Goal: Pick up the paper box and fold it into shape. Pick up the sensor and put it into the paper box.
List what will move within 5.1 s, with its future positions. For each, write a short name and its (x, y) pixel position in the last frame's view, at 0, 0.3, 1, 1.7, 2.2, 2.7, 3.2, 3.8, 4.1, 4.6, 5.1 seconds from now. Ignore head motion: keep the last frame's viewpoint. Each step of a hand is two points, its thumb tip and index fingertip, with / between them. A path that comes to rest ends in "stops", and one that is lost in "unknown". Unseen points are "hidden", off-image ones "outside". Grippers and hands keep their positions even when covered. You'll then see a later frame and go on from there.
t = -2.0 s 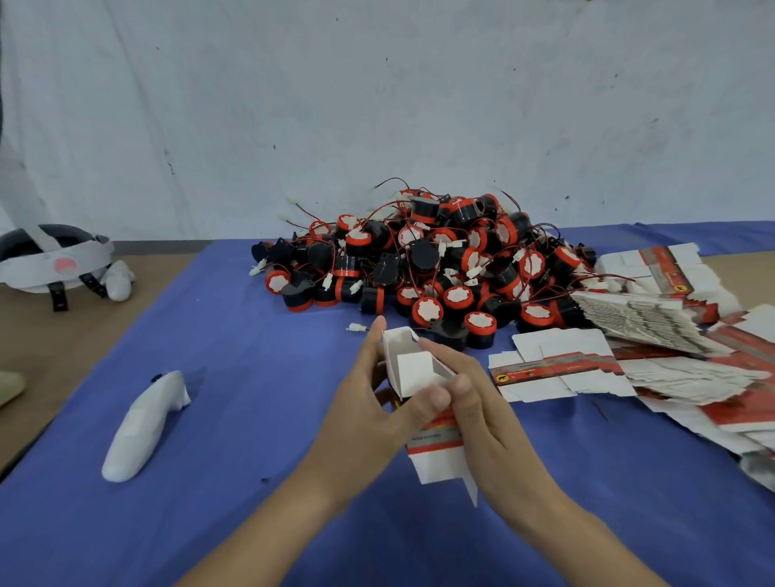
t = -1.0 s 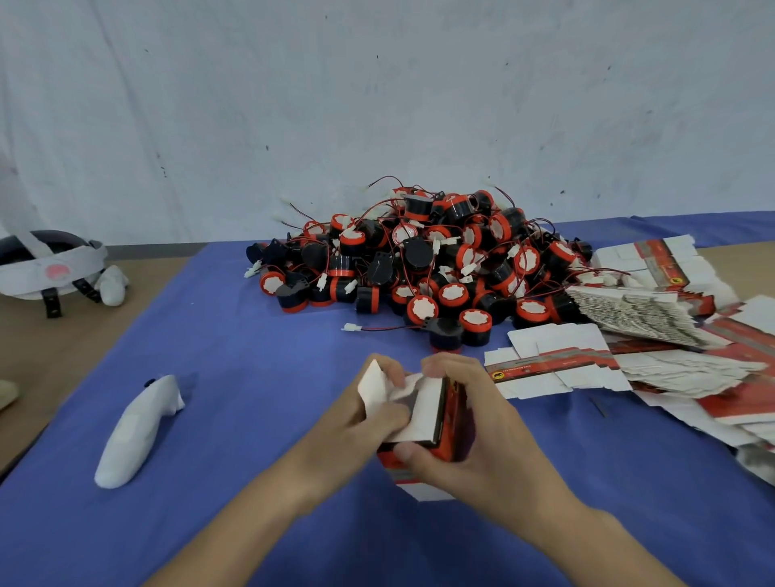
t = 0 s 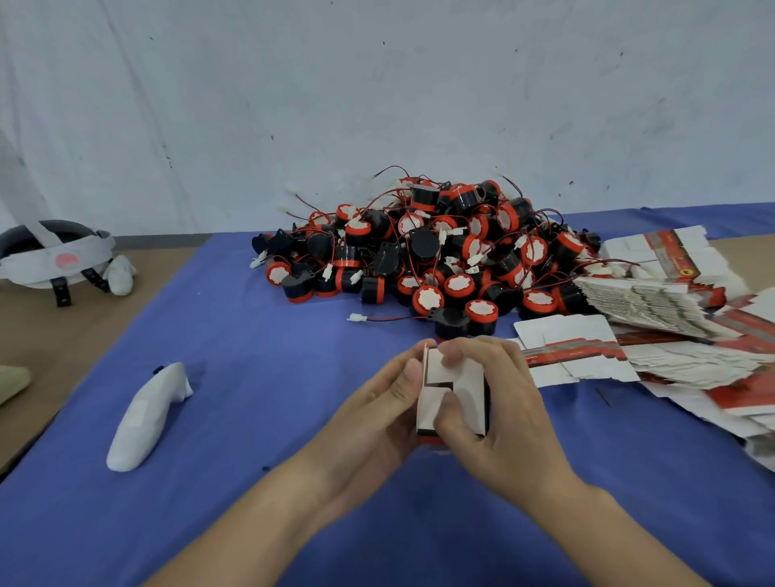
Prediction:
red and white paper box: (451, 397) (455, 402) (434, 420) (435, 405) (395, 373) (413, 382) (423, 394) stops
round red and black sensor: (449, 322) (449, 322) (449, 322) (449, 322) (449, 322) (449, 322) (449, 322) (446, 328) (455, 325) (479, 343) (469, 373)
left hand: (422, 362)/(451, 352) (449, 383)/(461, 358) (453, 412)/(454, 377) (423, 383)/(435, 346) (394, 420)/(450, 366) (445, 426)/(477, 388) (349, 345)/(365, 334) (326, 375)/(339, 358) (323, 364)/(335, 344) (414, 336)/(434, 289) (423, 329)/(422, 324)
right hand: (444, 399)/(438, 350) (436, 409)/(450, 339) (402, 451)/(421, 357) (421, 429)/(424, 340) (408, 431)/(429, 350) (431, 430)/(428, 359) (465, 344)/(454, 320) (445, 344)/(450, 317) (445, 335)/(451, 312) (488, 309)/(462, 328) (482, 348)/(451, 344)

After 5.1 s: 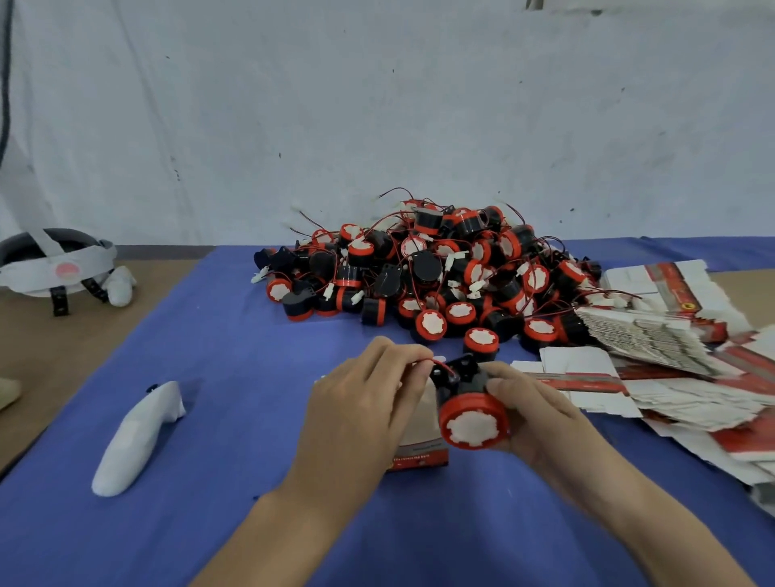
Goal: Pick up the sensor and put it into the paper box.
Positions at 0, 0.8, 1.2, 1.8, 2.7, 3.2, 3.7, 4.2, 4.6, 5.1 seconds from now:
red and white paper box: (421, 433) (421, 433) (421, 433) (421, 433) (421, 433) (410, 434) (400, 408) (395, 421) (397, 413) (402, 409)
round red and black sensor: (471, 411) (477, 387) (475, 386) (486, 371) (451, 373) (393, 384) (405, 404) (400, 420) (402, 417) (404, 415)
left hand: (426, 362)/(425, 357) (436, 368)/(452, 363) (420, 356)/(434, 361) (439, 369)/(456, 371) (443, 359)/(465, 347) (384, 362)/(406, 378) (393, 382)/(396, 396) (374, 413)/(377, 407) (376, 417)/(373, 393) (382, 416)/(387, 411)
right hand: (485, 383)/(453, 378) (511, 355)/(488, 326) (506, 351)/(494, 327) (520, 345)/(506, 325) (491, 355)/(466, 341) (417, 463)/(447, 361) (397, 444)/(417, 387) (398, 454)/(413, 395) (399, 452)/(413, 385) (404, 451)/(396, 408)

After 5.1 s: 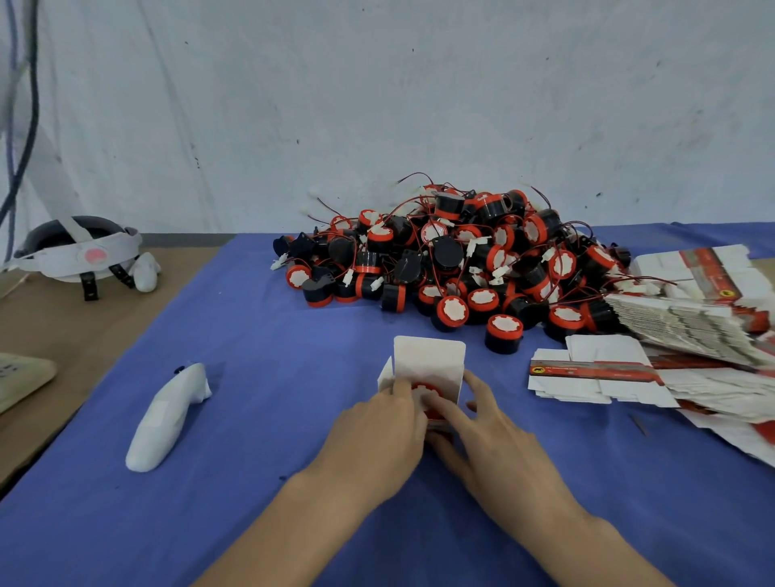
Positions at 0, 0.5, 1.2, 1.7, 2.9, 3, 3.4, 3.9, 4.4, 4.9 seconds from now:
red and white paper box: (427, 393) (429, 403) (429, 406) (427, 405) (416, 401) (414, 403) (420, 399) (436, 396) (432, 402) (430, 402)
left hand: (406, 401)/(410, 396) (406, 436)/(399, 422) (396, 416)/(383, 417) (368, 460)/(386, 441) (367, 450)/(370, 439) (379, 445)/(383, 435) (386, 429)/(385, 435) (389, 408)/(397, 397) (399, 416)/(422, 383) (408, 393)/(417, 396)
right hand: (429, 436)/(420, 393) (422, 436)/(424, 398) (423, 436)/(421, 399) (423, 437)/(422, 399) (431, 439)/(435, 403) (432, 442)/(435, 405) (428, 442)/(433, 407) (435, 432)/(433, 392) (447, 423)/(458, 374) (443, 424)/(443, 406)

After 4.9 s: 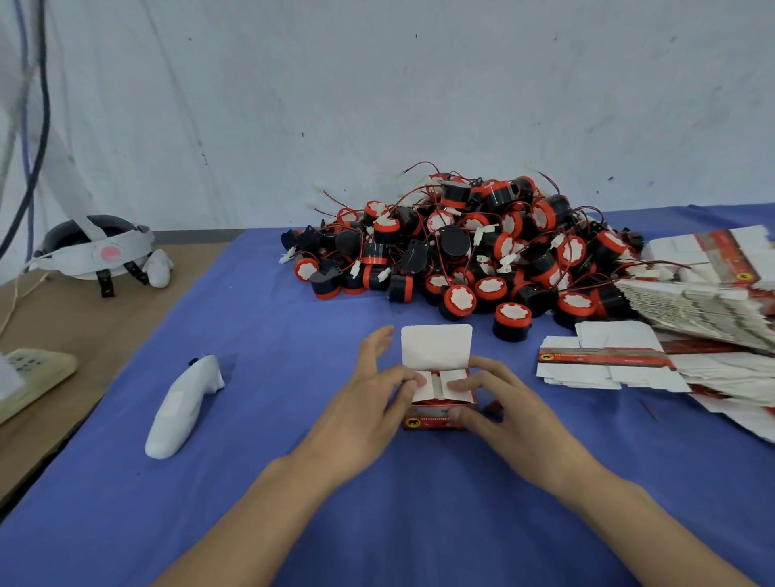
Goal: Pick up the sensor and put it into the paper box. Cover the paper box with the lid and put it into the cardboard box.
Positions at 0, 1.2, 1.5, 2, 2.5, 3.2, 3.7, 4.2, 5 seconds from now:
red and white paper box: (437, 390) (442, 406) (442, 406) (444, 407) (445, 411) (444, 412) (442, 411) (442, 410) (453, 406)
left hand: (415, 381)/(425, 384) (425, 428)/(419, 416) (426, 422)/(438, 401) (430, 424)/(436, 384) (424, 404)/(432, 384) (419, 415)/(434, 400) (424, 431)/(443, 409) (431, 443)/(442, 407) (452, 397)/(430, 384)
right hand: (451, 411)/(450, 394) (461, 429)/(457, 408) (458, 424)/(455, 407) (464, 409)/(450, 381) (470, 402)/(453, 385) (472, 418)/(443, 390) (473, 435)/(441, 396) (462, 432)/(456, 412) (461, 423)/(469, 371)

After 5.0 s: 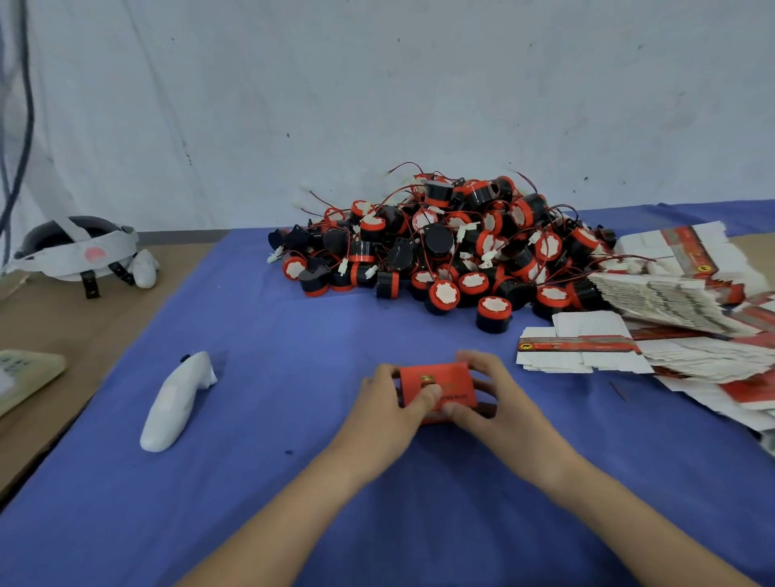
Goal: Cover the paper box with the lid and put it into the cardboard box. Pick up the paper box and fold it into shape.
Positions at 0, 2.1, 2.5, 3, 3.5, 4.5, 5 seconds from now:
red and white paper box: (581, 345) (581, 345) (569, 351) (569, 356) (570, 340) (460, 360) (427, 365)
left hand: (436, 382)/(416, 372) (457, 374)/(456, 363) (447, 376)/(460, 376) (450, 386)/(465, 384) (450, 386)/(467, 382) (404, 387)/(447, 367) (453, 428)/(455, 343)
right hand: (445, 406)/(452, 358) (521, 353)/(529, 322) (558, 362)/(585, 333) (581, 375)/(589, 330) (596, 366)/(594, 313) (506, 352)/(501, 319) (456, 376)/(461, 307)

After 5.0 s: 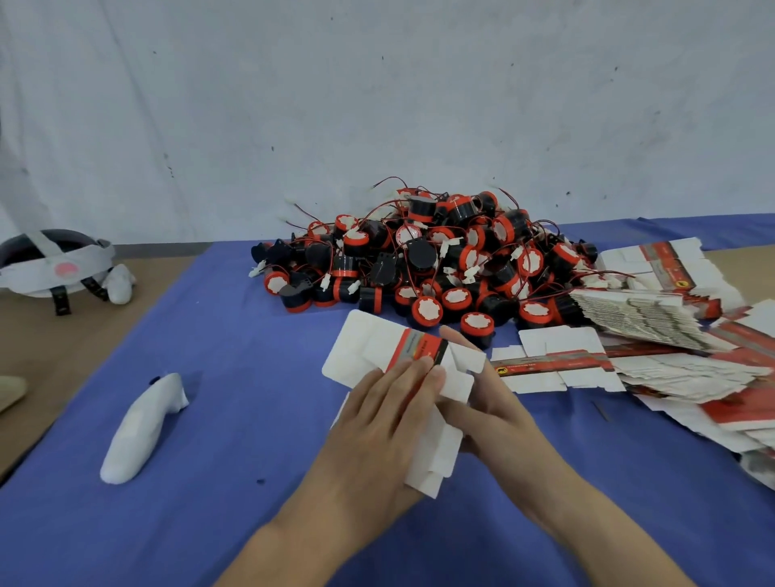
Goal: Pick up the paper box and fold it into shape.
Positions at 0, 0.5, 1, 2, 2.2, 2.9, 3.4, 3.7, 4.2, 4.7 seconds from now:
red and white paper box: (406, 387) (407, 409) (387, 421) (401, 427) (412, 426) (414, 425) (429, 411) (427, 420) (411, 429) (419, 410)
left hand: (431, 456)/(433, 366) (447, 446)/(395, 323) (379, 375)/(359, 313) (393, 399)/(398, 363) (380, 373)/(410, 334) (401, 415)/(408, 395) (384, 360)/(429, 343) (420, 393)/(425, 362) (420, 420)/(416, 372) (401, 400)/(403, 352)
right hand: (434, 400)/(439, 329) (427, 398)/(408, 363) (398, 425)/(404, 355) (404, 430)/(400, 395) (406, 438)/(417, 389) (400, 454)/(392, 396) (412, 445)/(418, 393) (403, 458)/(428, 370) (387, 481)/(413, 364) (406, 481)/(434, 347)

